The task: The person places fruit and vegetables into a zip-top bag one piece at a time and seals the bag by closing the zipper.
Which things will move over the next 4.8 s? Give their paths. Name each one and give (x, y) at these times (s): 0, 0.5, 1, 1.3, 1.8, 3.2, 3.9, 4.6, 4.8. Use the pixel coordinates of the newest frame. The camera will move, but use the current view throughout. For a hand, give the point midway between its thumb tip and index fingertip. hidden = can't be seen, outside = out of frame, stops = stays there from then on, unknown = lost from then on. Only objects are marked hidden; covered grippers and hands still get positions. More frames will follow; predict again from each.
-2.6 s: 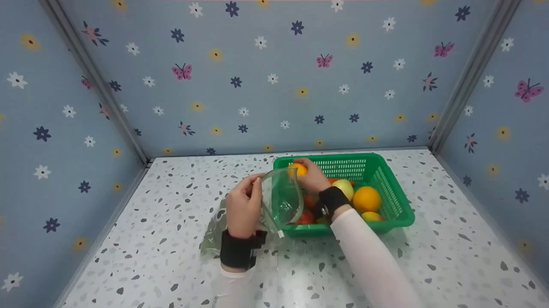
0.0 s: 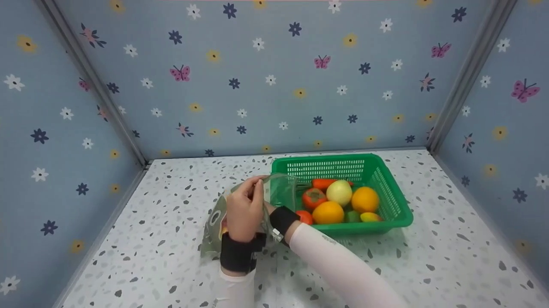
carrot with green top: (325, 184) (325, 184) (325, 184) (325, 184) (325, 184) hidden (315, 177) (323, 157) (327, 155)

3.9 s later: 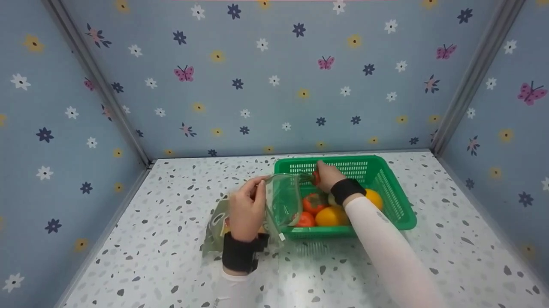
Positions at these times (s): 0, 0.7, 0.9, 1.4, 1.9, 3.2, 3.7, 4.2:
carrot with green top: (318, 178) (326, 159) (330, 157) (346, 160) (291, 187) hidden hidden hidden
right hand: (309, 173) (316, 147) (323, 145) (348, 146) (288, 174) unknown

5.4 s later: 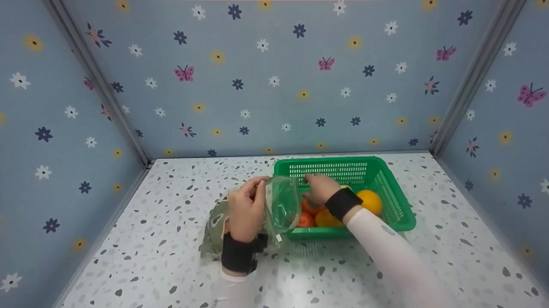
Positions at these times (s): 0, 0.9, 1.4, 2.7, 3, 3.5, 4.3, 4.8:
red tomato: (311, 205) (309, 203) (308, 194) (326, 175) (331, 177) (322, 183) (279, 204) hidden
right hand: (296, 185) (295, 202) (293, 193) (315, 163) (324, 164) (314, 168) (265, 193) (256, 202)

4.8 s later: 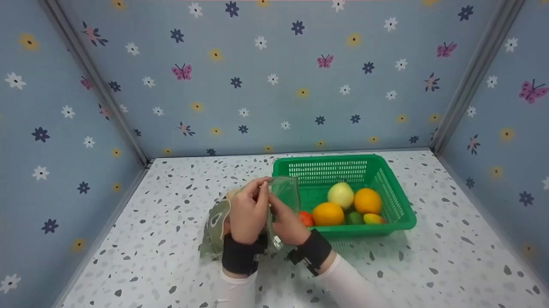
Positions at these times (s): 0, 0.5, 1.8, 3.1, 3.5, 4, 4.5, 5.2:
red tomato: (305, 219) (305, 219) (305, 219) (305, 219) (305, 219) hidden hidden (297, 203)
right hand: (255, 201) (256, 213) (269, 195) (289, 188) (282, 212) (282, 220) (276, 214) (281, 202)

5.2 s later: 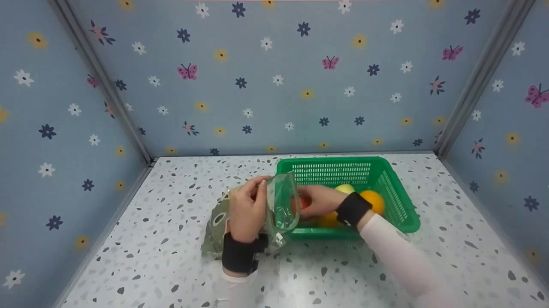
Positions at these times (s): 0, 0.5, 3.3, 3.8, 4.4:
red tomato: (301, 204) (313, 183) hidden hidden hidden
right hand: (285, 203) (301, 177) unknown

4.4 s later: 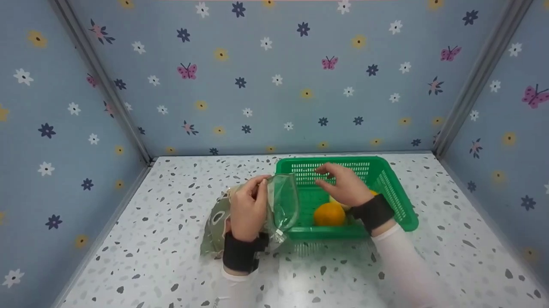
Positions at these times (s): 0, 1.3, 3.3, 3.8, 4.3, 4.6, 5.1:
large orange: (329, 215) (327, 213) (273, 203) (228, 220) stops
right hand: (308, 175) (309, 212) (255, 193) unknown

